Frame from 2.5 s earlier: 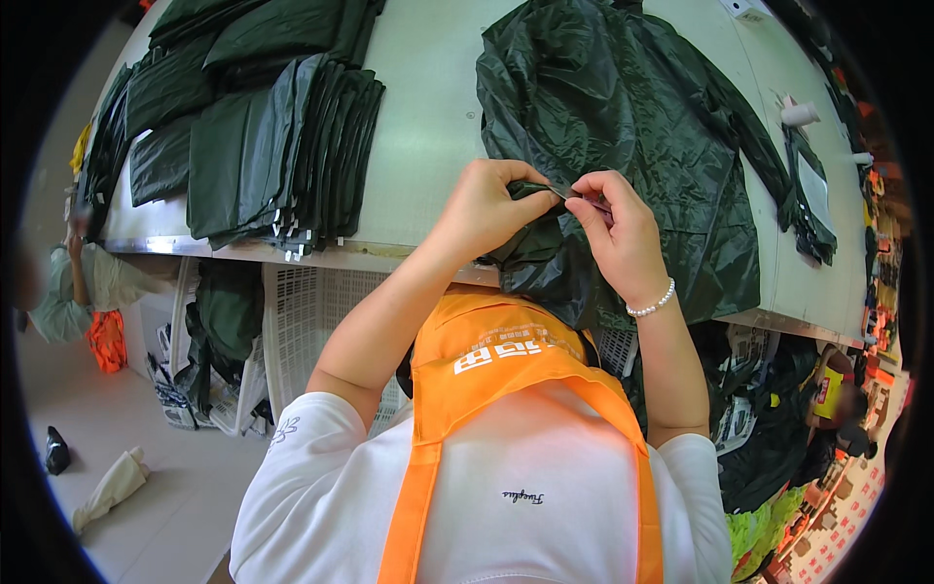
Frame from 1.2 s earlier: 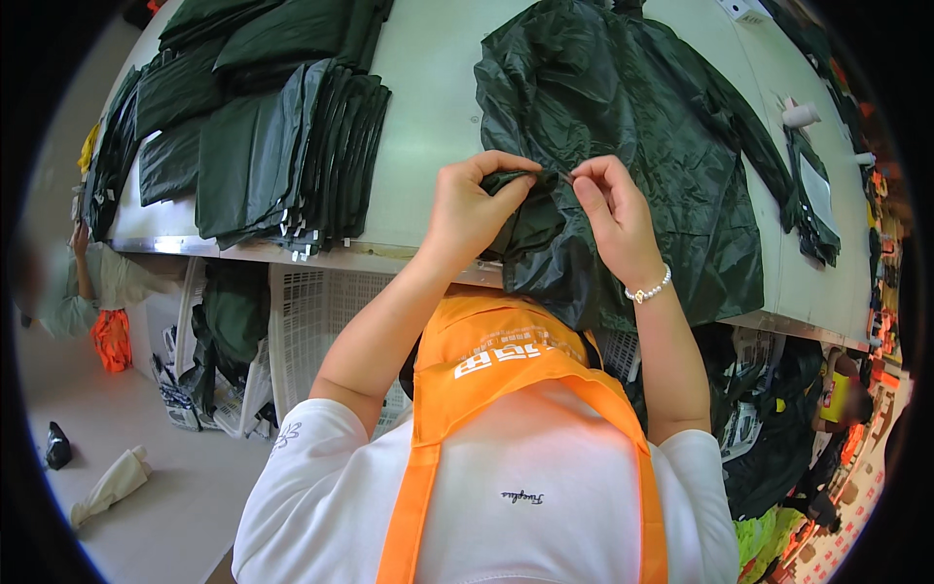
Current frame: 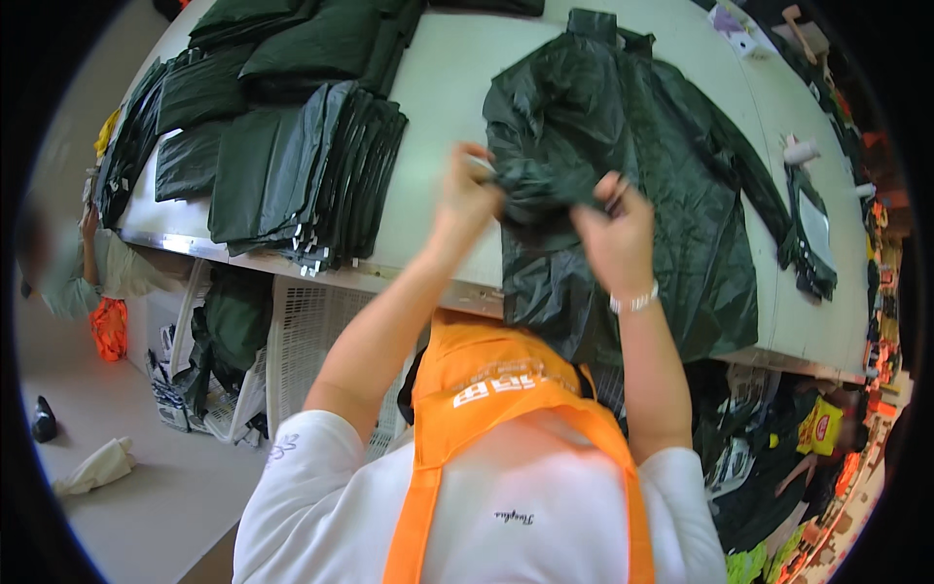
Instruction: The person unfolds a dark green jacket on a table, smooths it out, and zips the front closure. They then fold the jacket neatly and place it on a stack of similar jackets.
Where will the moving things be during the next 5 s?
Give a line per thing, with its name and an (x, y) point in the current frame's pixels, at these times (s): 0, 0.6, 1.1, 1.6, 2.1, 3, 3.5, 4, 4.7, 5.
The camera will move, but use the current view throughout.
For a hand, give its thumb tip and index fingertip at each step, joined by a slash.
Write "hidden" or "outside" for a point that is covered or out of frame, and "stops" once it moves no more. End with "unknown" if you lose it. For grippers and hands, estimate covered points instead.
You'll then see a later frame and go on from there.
dark green jacket: (628, 168) (631, 176) (626, 178) (622, 184) (627, 186) (682, 214) (637, 206) (645, 201) (709, 205) (693, 206)
small thread snips: (614, 199) (634, 241) (649, 241) (615, 286) (581, 264) (860, 292) (814, 275) (773, 263) (791, 291) (764, 279)
left hand: (503, 202)/(494, 163) (460, 173)/(450, 179) (470, 206)/(458, 207) (505, 235)/(500, 220) (534, 254)/(518, 247) (620, 329)/(612, 277) (593, 289)/(586, 254) (608, 272)/(598, 239) (744, 258)/(743, 253) (719, 260)/(719, 253)
right hand: (567, 210)/(582, 209) (605, 231)/(623, 234) (606, 239)/(629, 245) (587, 268)/(599, 270) (570, 271)/(578, 258) (853, 279)/(846, 288) (734, 304)/(734, 298) (764, 259)/(771, 255) (778, 289)/(784, 274) (757, 275)/(757, 268)

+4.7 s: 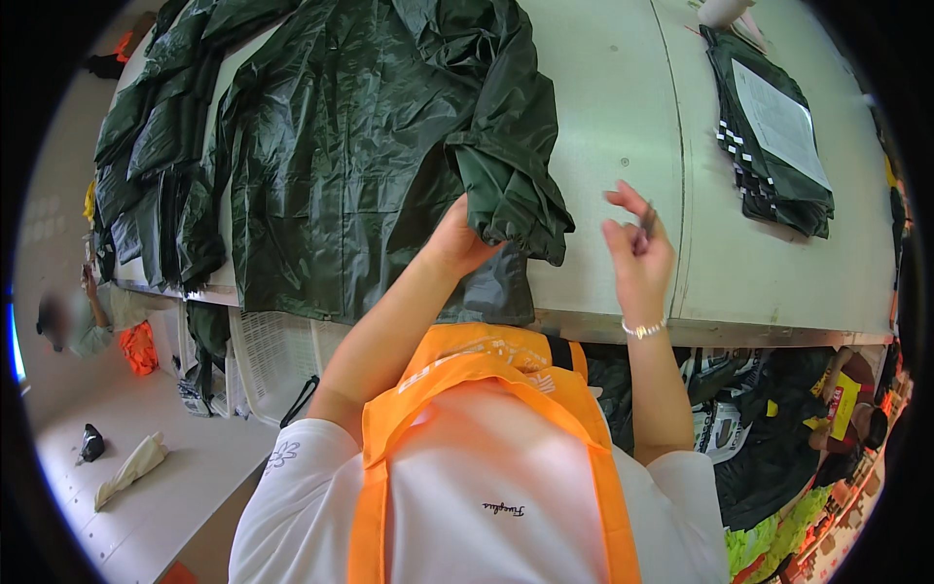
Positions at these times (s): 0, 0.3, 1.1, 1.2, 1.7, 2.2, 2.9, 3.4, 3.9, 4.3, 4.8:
dark green jacket: (372, 146) (357, 158) (353, 173) (350, 178) (346, 183) stops
small thread snips: (644, 229) (569, 213) (600, 192) (591, 234) (586, 232) (576, 233) (568, 240) (570, 231) (567, 230) (566, 232) (555, 242)
left hand: (494, 190)/(518, 179) (476, 201)/(495, 187) (488, 204)/(479, 197) (492, 200)/(484, 185) (529, 248)/(530, 213) (527, 242)/(525, 224) (525, 229)/(521, 218) (524, 228)/(519, 217) (534, 235)/(527, 224) (537, 237)/(529, 226) (534, 248)/(531, 233)
right hand: (599, 229)/(617, 198) (542, 211)/(546, 199) (556, 203)/(557, 193) (557, 215)/(558, 200) (552, 222)/(560, 218) (587, 212)/(584, 199) (565, 253)/(573, 238) (570, 245)/(581, 236) (563, 241)/(574, 232) (563, 240)/(575, 231) (563, 250)/(572, 239)

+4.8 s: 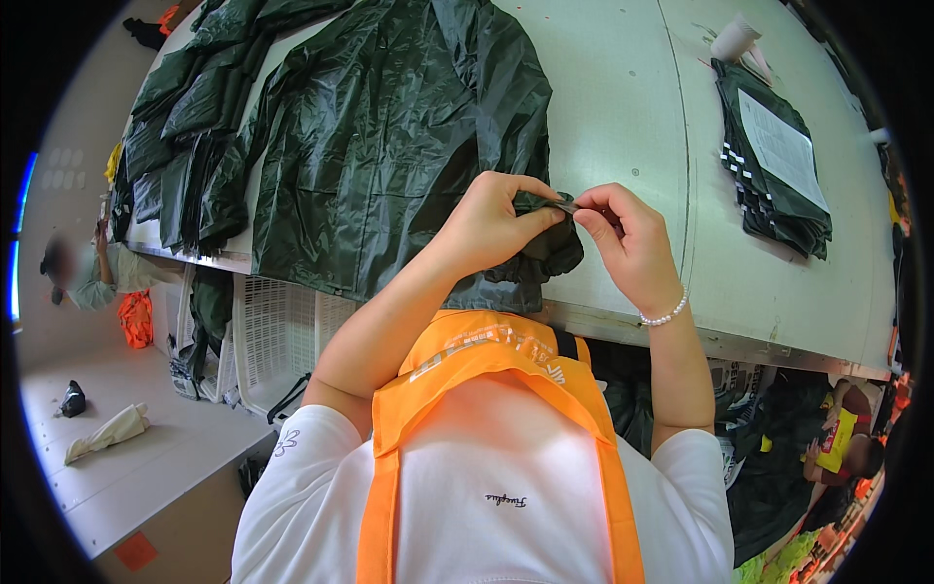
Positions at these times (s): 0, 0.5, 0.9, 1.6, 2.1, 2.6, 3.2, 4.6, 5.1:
dark green jacket: (394, 149) (393, 148) (392, 148) (380, 148) (385, 153) (382, 152) (393, 153) (423, 147) (405, 140)
small thread snips: (572, 209) (573, 210) (584, 206) hidden hidden hidden hidden (689, 225) (755, 277)
left hand: (552, 218)/(550, 208) (551, 220)/(552, 209) (550, 220)/(550, 210) (557, 211)/(533, 168) (511, 199)/(492, 197) (499, 182)/(495, 164) (562, 241)/(570, 230) (564, 256)/(551, 253) (521, 308)/(505, 303)
right hand: (578, 215)/(586, 208) (579, 217)/(586, 212) (581, 211)/(587, 201) (594, 166)/(611, 180) (669, 181)/(686, 198) (635, 244)/(643, 209) (642, 279)/(657, 252) (673, 224)/(680, 226) (715, 227)/(724, 225)

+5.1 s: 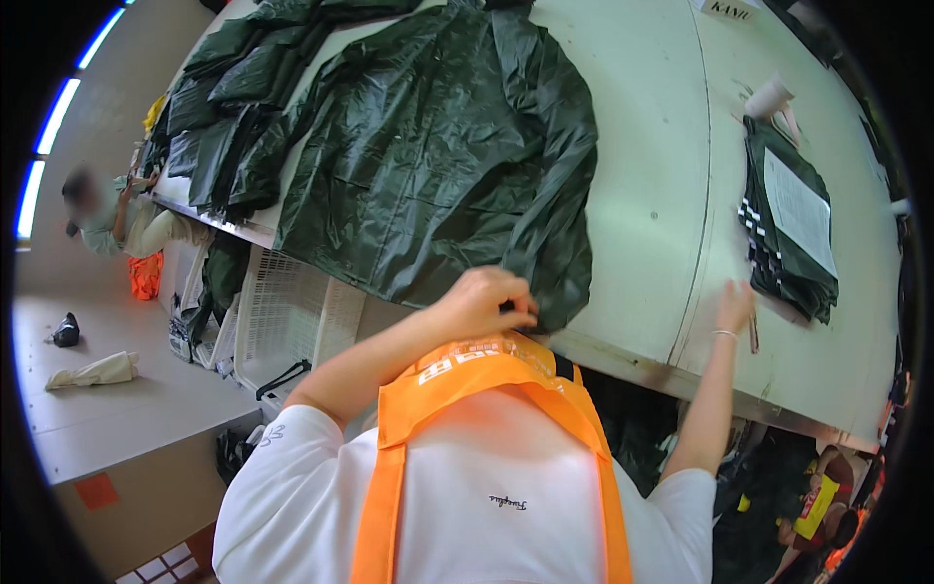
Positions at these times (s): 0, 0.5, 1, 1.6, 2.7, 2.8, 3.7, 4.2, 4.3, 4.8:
dark green jacket: (438, 153) (365, 160) (394, 366) (263, 439) (427, 156) (423, 157) (410, 169) (406, 175) (405, 173) (438, 197)
left hand: (522, 325)/(508, 318) (460, 166)/(438, 141) (164, 417)/(178, 419) (156, 408)/(162, 386) (320, 128)/(303, 110) (323, 125)/(309, 106) (290, 194)/(288, 193) (268, 193)/(270, 196) (257, 204)/(256, 207) (274, 271)/(282, 283)
right hand: (719, 274)/(729, 273) (427, 275)/(419, 254) (602, 310)/(621, 299) unknown

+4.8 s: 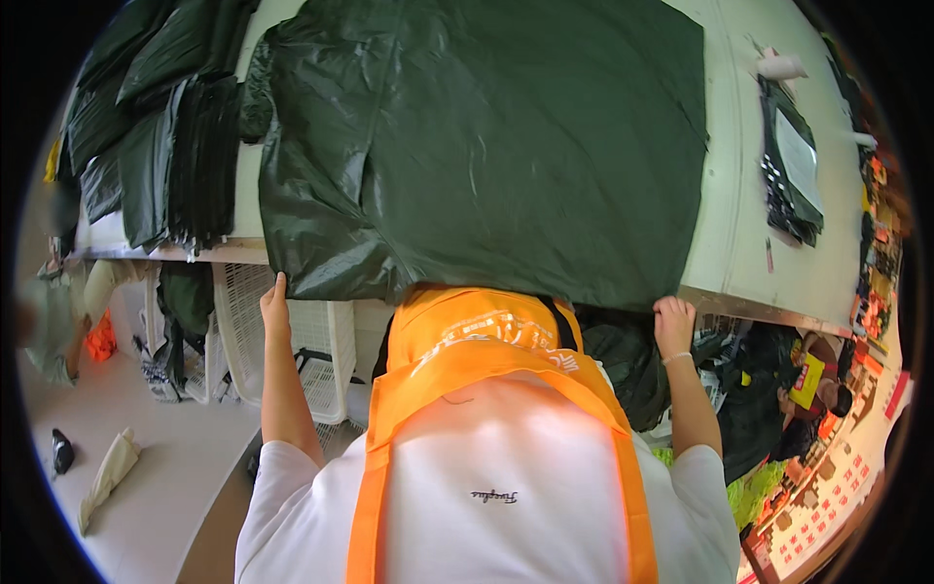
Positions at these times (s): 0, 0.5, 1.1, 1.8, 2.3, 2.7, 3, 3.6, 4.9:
dark green jacket: (489, 146) (476, 84) (489, 95) (445, 108) (483, 68) (529, 72) (534, 69) (487, 60) (476, 141)
left hand: (280, 275)/(292, 285) (197, 72)/(222, 69) (280, 159)/(266, 163) (283, 161)/(274, 154) (268, 163)/(269, 147) (475, 95)/(482, 58) (462, 101)/(465, 56) (380, 53)/(363, 13) (318, 172)/(310, 152)
right hand: (659, 318)/(658, 308) (733, 151)/(734, 154) (696, 206)/(696, 211) (408, 221)/(414, 233) (637, 92)/(652, 73) (727, 163)/(717, 171) (722, 166)/(729, 157) (669, 90)/(677, 61) (635, 207)/(643, 185)

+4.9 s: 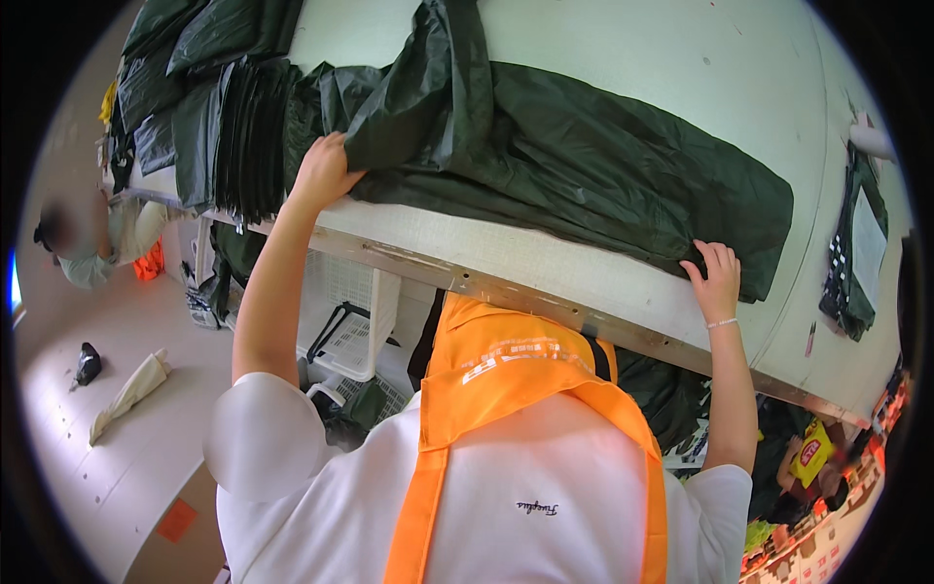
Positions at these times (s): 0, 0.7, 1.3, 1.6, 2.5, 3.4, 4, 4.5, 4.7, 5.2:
dark green jacket: (533, 161) (475, 139) (511, 168) (490, 151) (497, 167) (586, 165) (596, 162) (575, 150) (546, 143) (490, 137)
left hand: (366, 170)/(360, 149) (389, 193)/(379, 174) (387, 199)/(381, 178) (388, 194)/(381, 172) (337, 79)/(342, 58) (454, 123)/(442, 68) (661, 191)/(680, 153) (667, 195)/(701, 180) (611, 145)/(615, 141) (547, 111)/(568, 132)
right hand: (686, 263)/(700, 242) outside (765, 118)/(770, 122) (687, 33)/(714, 56) (833, 542)/(842, 518) (775, 216)/(756, 231) (772, 221)/(799, 234) (748, 211)/(777, 199) (679, 178)/(701, 145) (641, 137)/(645, 108)

